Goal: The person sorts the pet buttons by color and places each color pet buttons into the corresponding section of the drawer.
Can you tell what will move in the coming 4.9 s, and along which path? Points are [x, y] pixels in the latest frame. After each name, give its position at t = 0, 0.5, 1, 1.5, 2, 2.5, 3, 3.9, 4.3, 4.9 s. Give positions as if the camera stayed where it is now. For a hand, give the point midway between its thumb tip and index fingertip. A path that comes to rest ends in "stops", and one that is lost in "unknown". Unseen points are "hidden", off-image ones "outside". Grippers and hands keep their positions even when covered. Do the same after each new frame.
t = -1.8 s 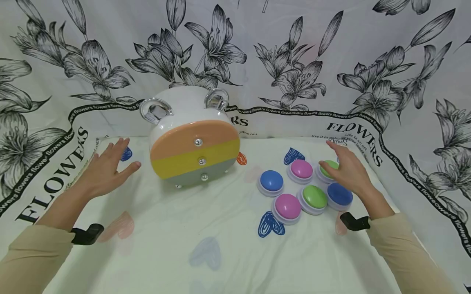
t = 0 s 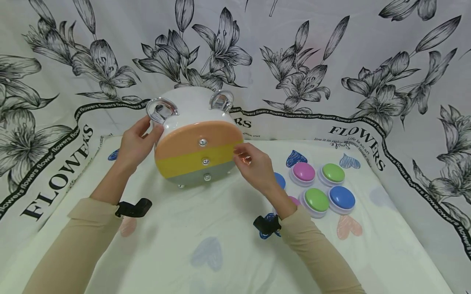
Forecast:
orange drawer: [199, 138] [199, 138] [199, 138] [198, 138] [199, 139] [200, 143] [202, 148] [204, 157] [205, 160] [205, 162]
right hand: [229, 153] [208, 151] [197, 144] [195, 142] [197, 143] [202, 152] [204, 159] [209, 175] [210, 180] [210, 186]

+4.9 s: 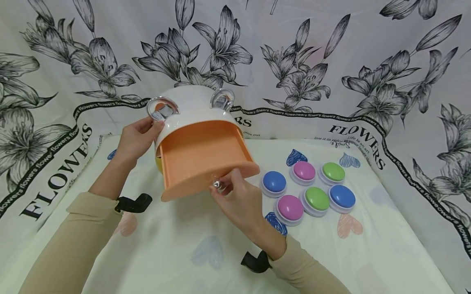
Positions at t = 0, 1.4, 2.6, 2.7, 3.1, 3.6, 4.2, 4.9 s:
pink pet button: [290, 208] [290, 208] [290, 208] [290, 208] [289, 208] [290, 208] [288, 204] [289, 180]
right hand: [212, 186] [250, 184] [282, 201] [282, 203] [281, 205] [281, 207] [280, 201] [282, 177]

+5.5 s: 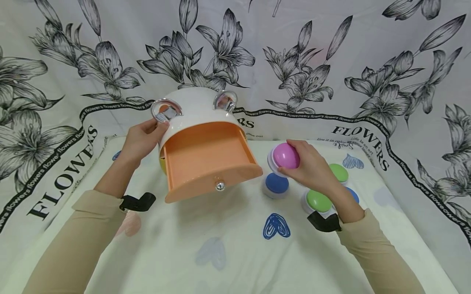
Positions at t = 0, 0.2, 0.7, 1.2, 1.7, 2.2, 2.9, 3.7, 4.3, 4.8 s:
pink pet button: [284, 158] [281, 150] [264, 137] [236, 137] [210, 145] [192, 153] [184, 157] [186, 158] stops
right hand: [278, 156] [275, 149] [256, 135] [228, 133] [200, 143] [181, 151] [172, 155] [174, 148] [208, 121] [260, 111]

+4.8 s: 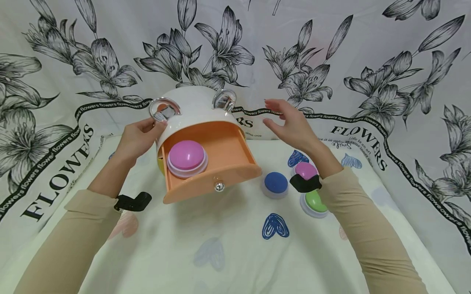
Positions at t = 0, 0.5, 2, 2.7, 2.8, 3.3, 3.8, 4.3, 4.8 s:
pink pet button: [305, 171] [305, 171] [304, 173] [304, 164] [304, 161] [298, 151] [284, 139] [265, 132] [240, 136]
right hand: [260, 111] [285, 132] [301, 171] [301, 161] [301, 159] [294, 148] [278, 137] [258, 130] [232, 134]

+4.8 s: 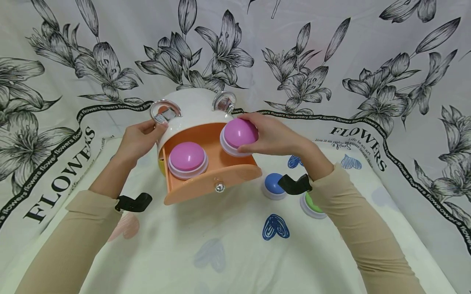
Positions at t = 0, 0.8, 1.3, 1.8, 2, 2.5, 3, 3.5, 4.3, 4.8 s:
pink pet button: [239, 136] [226, 146] stops
right hand: [232, 135] [218, 145] [216, 147] [215, 147] [216, 144] [229, 138] [233, 161] [220, 189] [213, 191] [211, 178]

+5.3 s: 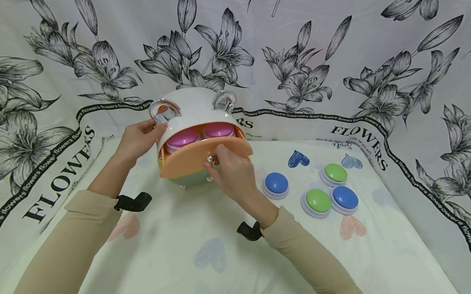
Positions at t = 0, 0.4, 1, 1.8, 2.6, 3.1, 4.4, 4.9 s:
orange drawer: [205, 149] [202, 142] stops
yellow drawer: [188, 172] [188, 172] [188, 172] [188, 172] [188, 172] [202, 161] [203, 162] [206, 166]
right hand: [204, 161] [200, 148] [198, 143] [204, 146] [206, 164] [201, 163] [205, 168] [209, 176]

